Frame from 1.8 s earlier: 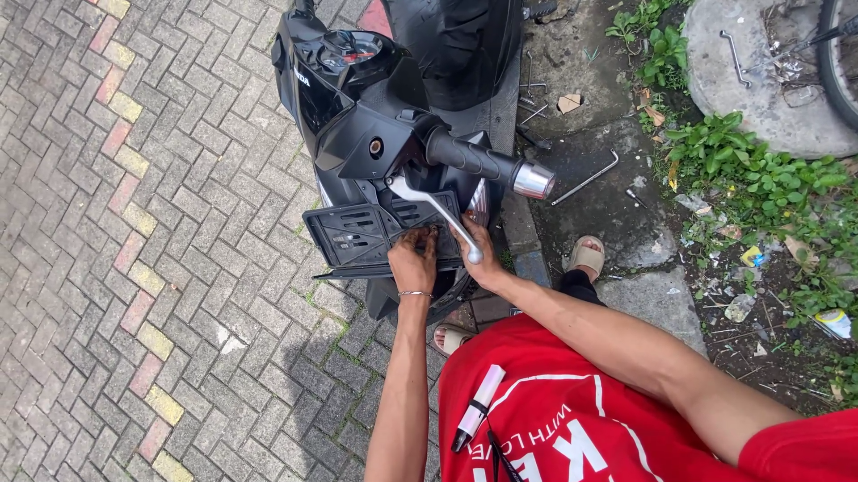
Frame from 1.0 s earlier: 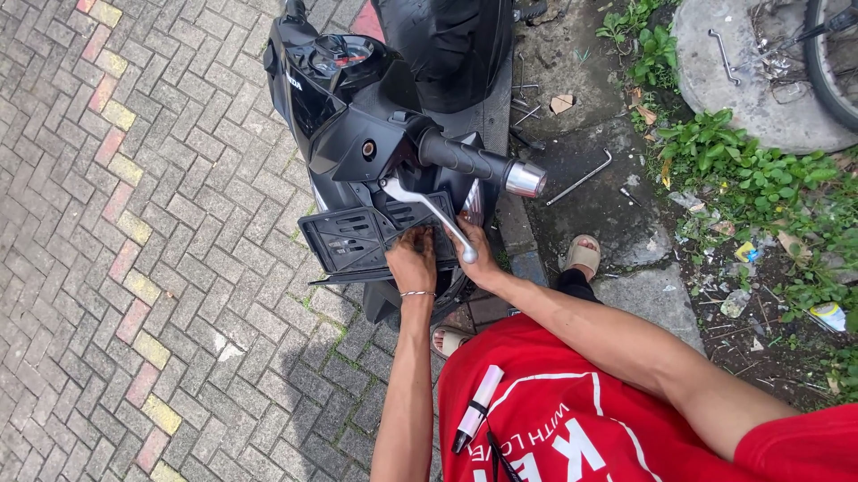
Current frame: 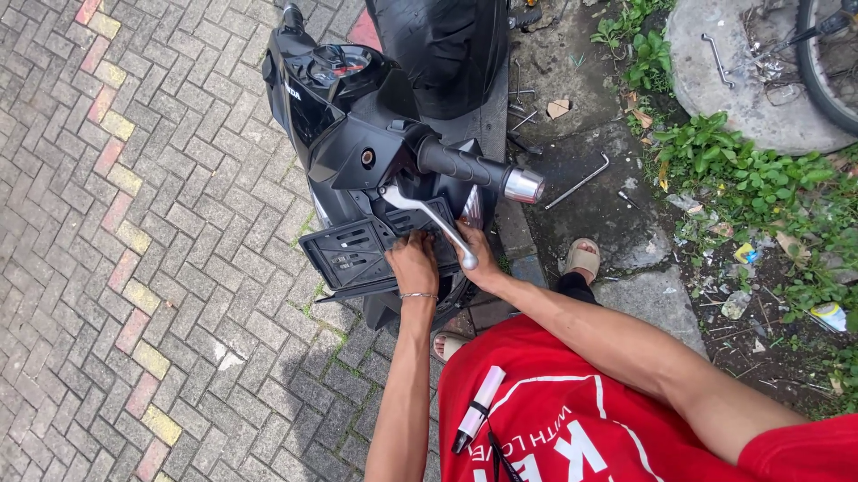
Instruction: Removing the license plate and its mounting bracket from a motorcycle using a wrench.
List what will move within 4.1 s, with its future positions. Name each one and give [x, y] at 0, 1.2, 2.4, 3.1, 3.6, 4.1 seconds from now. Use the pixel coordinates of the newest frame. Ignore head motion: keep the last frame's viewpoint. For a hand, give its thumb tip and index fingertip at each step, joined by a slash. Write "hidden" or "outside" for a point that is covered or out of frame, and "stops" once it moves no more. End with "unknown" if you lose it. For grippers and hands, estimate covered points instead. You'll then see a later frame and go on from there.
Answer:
right hand: [450, 232]/[441, 236] [451, 233]/[441, 236] [450, 250]/[446, 237] [448, 233]/[444, 240] [452, 232]/[459, 225] [446, 233]/[451, 225]

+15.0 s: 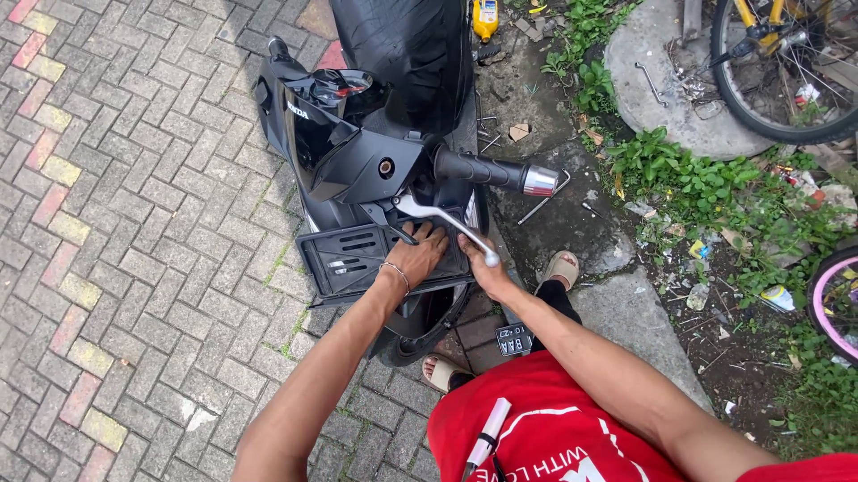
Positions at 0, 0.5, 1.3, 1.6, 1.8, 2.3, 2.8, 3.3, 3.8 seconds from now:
black plastic license plate holder: [385, 258] [388, 257] [389, 257] [385, 263] [392, 264] [410, 274] [404, 271] [395, 267] [389, 258]
left hand: [434, 251]/[444, 244] [436, 257]/[423, 245] [359, 297]/[349, 304] [357, 297]/[352, 312] [362, 314]/[343, 322] [429, 289]/[430, 283] [445, 257]/[434, 252] [440, 249]/[432, 250] [435, 245]/[431, 255]
right hand: [461, 240]/[455, 243] [460, 237]/[452, 240] [467, 256]/[479, 240] [456, 249]/[453, 244] [476, 230]/[466, 226] [451, 227]/[450, 230] [456, 234]/[447, 232] [460, 229]/[449, 240] [458, 231]/[451, 246]

